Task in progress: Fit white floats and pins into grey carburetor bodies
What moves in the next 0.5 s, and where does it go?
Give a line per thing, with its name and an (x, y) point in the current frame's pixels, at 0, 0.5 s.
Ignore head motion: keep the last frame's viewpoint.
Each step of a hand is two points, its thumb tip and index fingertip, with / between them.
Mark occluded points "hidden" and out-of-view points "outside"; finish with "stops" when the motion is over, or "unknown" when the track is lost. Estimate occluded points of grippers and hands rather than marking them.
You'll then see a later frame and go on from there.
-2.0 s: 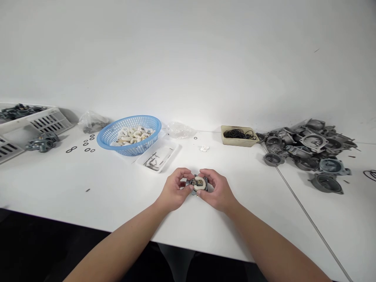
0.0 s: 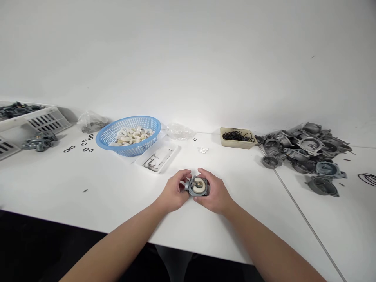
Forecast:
right hand: (196, 197)/(197, 170) (200, 193)/(206, 165)

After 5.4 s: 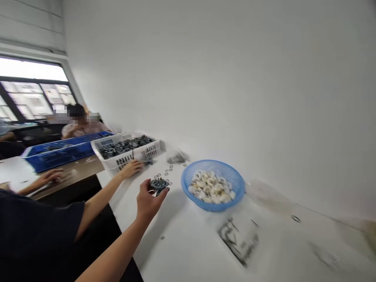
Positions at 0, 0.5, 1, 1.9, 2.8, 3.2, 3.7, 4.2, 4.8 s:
grey carburetor body: (159, 185) outside outside outside outside outside outside outside outside
left hand: (168, 188)/(153, 179) outside outside outside (223, 192)/(221, 188) (220, 190)/(218, 185) (218, 186)/(216, 178) (233, 200)/(237, 192) (228, 178)/(226, 174)

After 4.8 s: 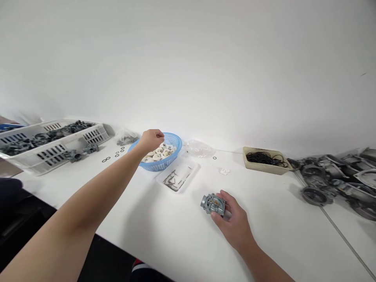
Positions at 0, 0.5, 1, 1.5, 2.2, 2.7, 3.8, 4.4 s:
grey carburetor body: (214, 205) (214, 205) (213, 204) (214, 204) (214, 206) (208, 211) (214, 207) (217, 208)
white horseshoe-shaped float: hidden hidden hidden (202, 180) (212, 198) (217, 209) (232, 202) (223, 204)
left hand: (162, 143)/(164, 141) (162, 156)/(161, 153) (160, 145)/(162, 138) (208, 189)/(206, 171) (220, 208)/(215, 190) (225, 227)/(220, 195) (221, 216)/(219, 186) (220, 221)/(217, 185)
right hand: (215, 210)/(219, 192) (215, 209)/(219, 193) (215, 210)/(219, 193) (214, 212)/(219, 192) (225, 209)/(223, 192) (227, 217)/(223, 205) (235, 207)/(229, 197) (226, 197)/(225, 196)

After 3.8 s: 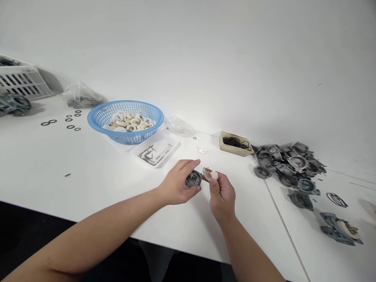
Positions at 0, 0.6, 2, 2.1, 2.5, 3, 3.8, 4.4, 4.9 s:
white horseshoe-shaped float: (210, 175) (200, 177) (194, 181) stops
left hand: (198, 187)/(201, 161) (195, 191)/(196, 161) (189, 190)/(195, 162) (190, 190)/(195, 161) (192, 190)/(195, 161) (192, 194)/(196, 162) (192, 194)/(195, 162) (189, 195)/(193, 160) (133, 118)/(133, 118)
right hand: (213, 178)/(208, 171) (205, 171)/(202, 171) (192, 187)/(194, 174) (192, 187)/(194, 173) (192, 184)/(193, 172) stops

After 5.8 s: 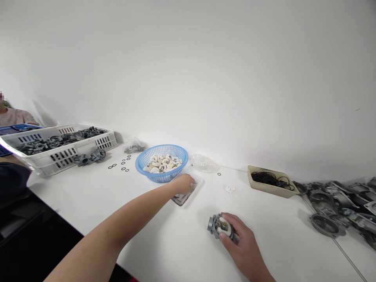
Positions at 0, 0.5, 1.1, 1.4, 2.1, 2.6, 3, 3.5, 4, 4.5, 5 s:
left hand: (189, 187)/(194, 185) (195, 186)/(193, 183) (195, 185)/(193, 183) (198, 181)/(200, 179) (215, 224)/(217, 227) (211, 221)/(215, 223) (212, 223)/(217, 226) (213, 225)/(221, 229) (213, 225)/(219, 228) (215, 228)/(218, 231) (215, 228)/(218, 220)

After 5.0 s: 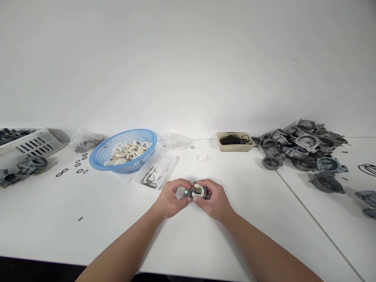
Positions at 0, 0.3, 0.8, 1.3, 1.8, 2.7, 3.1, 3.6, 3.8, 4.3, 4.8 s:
left hand: (189, 197)/(191, 189) (191, 196)/(194, 191) (187, 192)/(191, 193) (184, 192)/(188, 192) (188, 188)/(190, 191) (190, 192)/(193, 183) (192, 192)/(190, 181) (192, 193)/(192, 186) (192, 194)/(192, 184) stops

